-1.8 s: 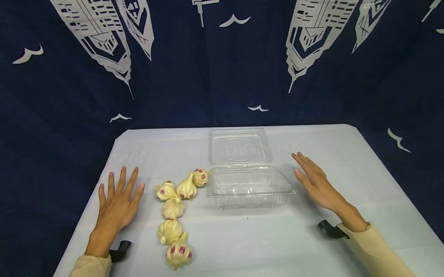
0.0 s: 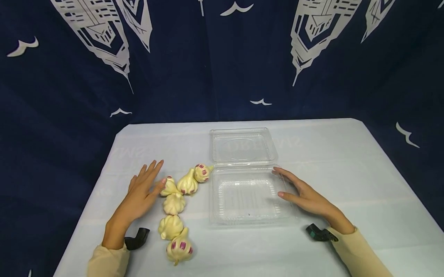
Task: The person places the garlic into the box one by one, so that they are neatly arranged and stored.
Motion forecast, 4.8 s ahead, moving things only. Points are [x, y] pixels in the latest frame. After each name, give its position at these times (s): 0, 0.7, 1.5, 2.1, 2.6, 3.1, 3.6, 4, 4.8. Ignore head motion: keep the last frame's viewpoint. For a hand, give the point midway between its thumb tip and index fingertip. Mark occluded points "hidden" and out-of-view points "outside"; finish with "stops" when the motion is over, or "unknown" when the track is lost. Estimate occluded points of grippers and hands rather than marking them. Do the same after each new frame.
garlic bulb: [187, 184] [187, 184] [188, 183] [189, 179] [194, 179] [211, 179] [231, 180] [252, 185] [269, 200]
left hand: [169, 171] [192, 175] [199, 182] [200, 177] [205, 178] [222, 178] [241, 180] [264, 184] [281, 193]

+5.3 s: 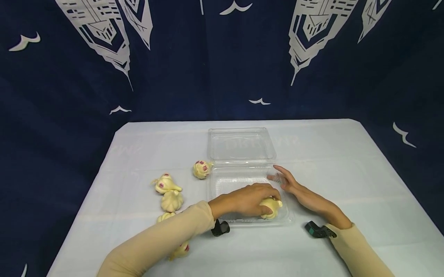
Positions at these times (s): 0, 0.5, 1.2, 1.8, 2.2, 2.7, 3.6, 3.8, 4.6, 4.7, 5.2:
left hand: [281, 208] [283, 212] [282, 207] [279, 208] [279, 207] [269, 205] [195, 177] [187, 177] [171, 180] stops

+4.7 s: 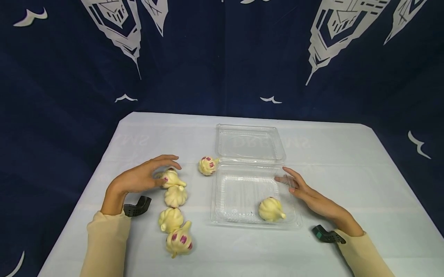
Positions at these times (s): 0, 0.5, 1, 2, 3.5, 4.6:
garlic bulb: [171, 179] [171, 179] [171, 178] [167, 167] [205, 176] [221, 176]
left hand: [177, 176] [178, 177] [180, 180] [179, 169] [221, 179] [239, 174]

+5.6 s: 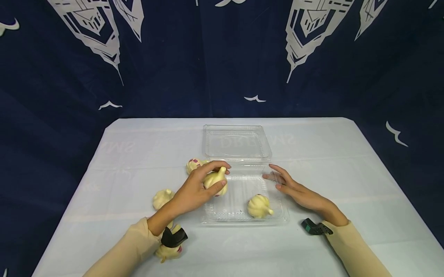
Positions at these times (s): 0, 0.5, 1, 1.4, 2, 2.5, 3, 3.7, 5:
garlic bulb: [216, 183] [222, 192] [227, 194] [230, 199] [235, 203] stops
left hand: [234, 177] [239, 188] [244, 193] [246, 196] [251, 204] [253, 207] [252, 207] [251, 208] [206, 166]

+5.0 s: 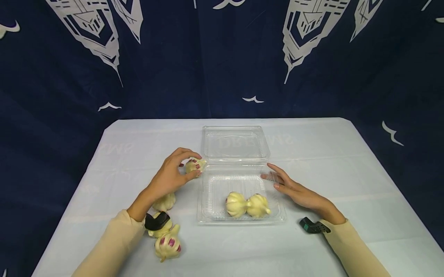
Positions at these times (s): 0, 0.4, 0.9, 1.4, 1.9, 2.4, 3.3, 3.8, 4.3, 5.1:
garlic bulb: [194, 167] [194, 167] [195, 168] [194, 168] [188, 165] [183, 163] [195, 167] [204, 173] [209, 178] [212, 184]
left hand: [205, 166] [201, 160] [205, 162] [205, 163] [198, 161] [193, 158] [206, 166] [216, 175] [221, 175] [227, 186]

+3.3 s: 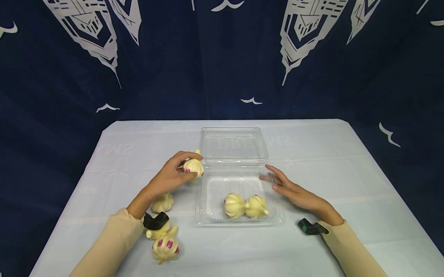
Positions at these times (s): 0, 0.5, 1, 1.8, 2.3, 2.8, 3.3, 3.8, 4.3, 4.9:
garlic bulb: [193, 168] [202, 174] [208, 179] [211, 186] [214, 187] [214, 193] [215, 200] [214, 205] stops
left hand: [204, 167] [214, 176] [219, 176] [225, 187] [224, 182] [225, 185] [223, 195] [222, 201] [218, 198] [193, 193]

